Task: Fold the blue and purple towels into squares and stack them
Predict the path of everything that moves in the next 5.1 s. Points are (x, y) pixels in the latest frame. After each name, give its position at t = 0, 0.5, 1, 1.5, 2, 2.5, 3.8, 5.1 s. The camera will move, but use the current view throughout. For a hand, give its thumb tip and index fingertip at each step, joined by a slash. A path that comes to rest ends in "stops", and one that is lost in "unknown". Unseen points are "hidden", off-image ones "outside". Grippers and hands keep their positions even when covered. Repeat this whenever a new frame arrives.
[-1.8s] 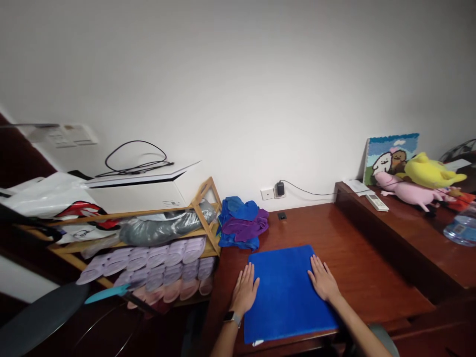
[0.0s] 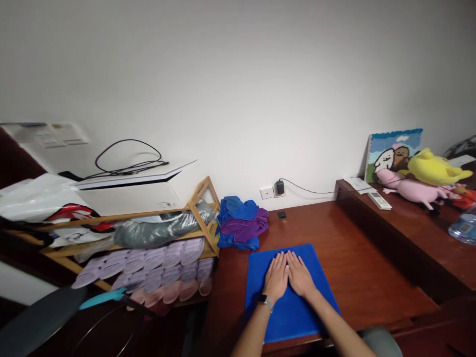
folded blue towel: (287, 288) (287, 288) (290, 291) (327, 278) (328, 267) (326, 226) (323, 223) (323, 223)
left hand: (285, 268)/(285, 256) (258, 281)/(256, 265) (256, 308)/(255, 288) (232, 290)/(232, 279) (232, 285)/(232, 274) (231, 287)/(231, 276) stops
right hand: (288, 268)/(287, 254) (306, 272)/(305, 257) (307, 304)/(305, 283) (341, 286)/(337, 270) (316, 288)/(320, 269) (314, 240)/(319, 229) (254, 229)/(252, 225) unknown

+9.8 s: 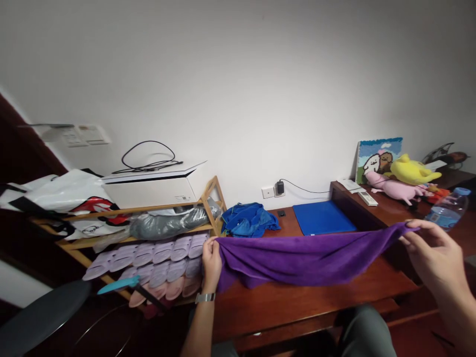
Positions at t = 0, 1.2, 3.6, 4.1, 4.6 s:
purple towel: (297, 260) (275, 285) (299, 307) (294, 289) (291, 285)
left hand: (215, 242)/(217, 238) (219, 273)/(217, 273) (190, 259)/(184, 259) (240, 258)/(239, 253) (238, 256)/(235, 249)
right hand: (399, 227)/(404, 227) (321, 285)/(315, 279) unknown

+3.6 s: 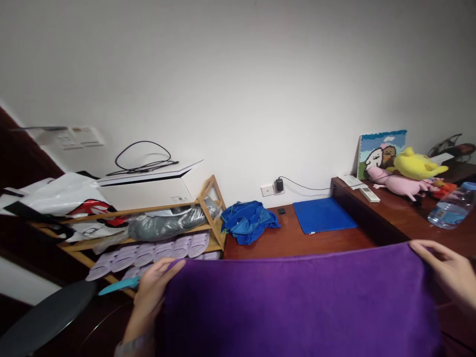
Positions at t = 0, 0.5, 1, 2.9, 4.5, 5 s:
purple towel: (297, 307) (294, 288) (292, 282) (288, 280) (244, 293) (256, 265)
left hand: (186, 261)/(181, 261) (240, 257)/(238, 252) (238, 255)/(235, 248) (394, 314)/(387, 293) (192, 334)/(192, 332) (194, 263)/(192, 256)

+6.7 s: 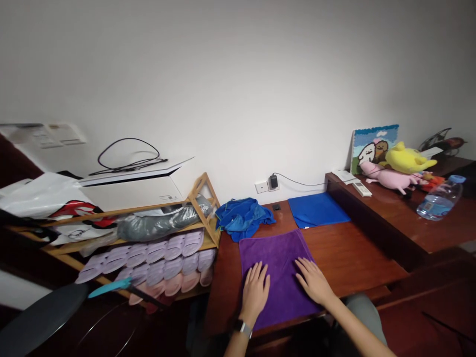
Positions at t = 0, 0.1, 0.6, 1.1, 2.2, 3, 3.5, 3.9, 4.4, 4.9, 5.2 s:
left hand: (266, 279)/(267, 267) (271, 273)/(272, 260) (259, 267)/(259, 260) (258, 267)/(259, 258) (262, 247)/(261, 239) (257, 258)/(255, 248) (255, 264)/(251, 253) (259, 251)/(258, 241) (268, 257)/(268, 245) (262, 270)/(261, 257) (265, 272)/(262, 259)
right hand: (297, 276)/(294, 262) (294, 271)/(291, 257) (304, 232)/(301, 232) (303, 227)/(300, 231) (293, 242)/(294, 232) (294, 248)/(296, 238) (292, 254)/(292, 245) (287, 243)/(289, 233) (284, 251)/(285, 240) (290, 260)/(291, 248) (298, 262)/(298, 250)

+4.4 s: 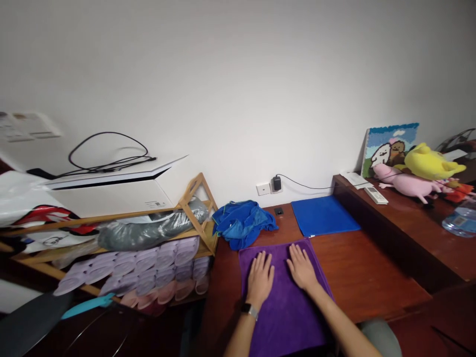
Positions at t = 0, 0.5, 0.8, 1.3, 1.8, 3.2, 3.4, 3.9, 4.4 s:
left hand: (270, 268)/(270, 254) (263, 283)/(262, 268) (266, 285)/(264, 269) (272, 287)/(270, 270) (276, 302)/(275, 283) (272, 276)/(269, 261) (253, 277)/(249, 264) (266, 261)/(262, 249) (268, 268)/(267, 254)
right hand: (288, 261)/(288, 248) (295, 273)/(295, 258) (303, 275)/(303, 260) (295, 281)/(295, 265) (290, 286)/(289, 268) (284, 276)/(285, 260) (300, 272)/(302, 258) (291, 251)/(293, 239) (287, 260)/(288, 247)

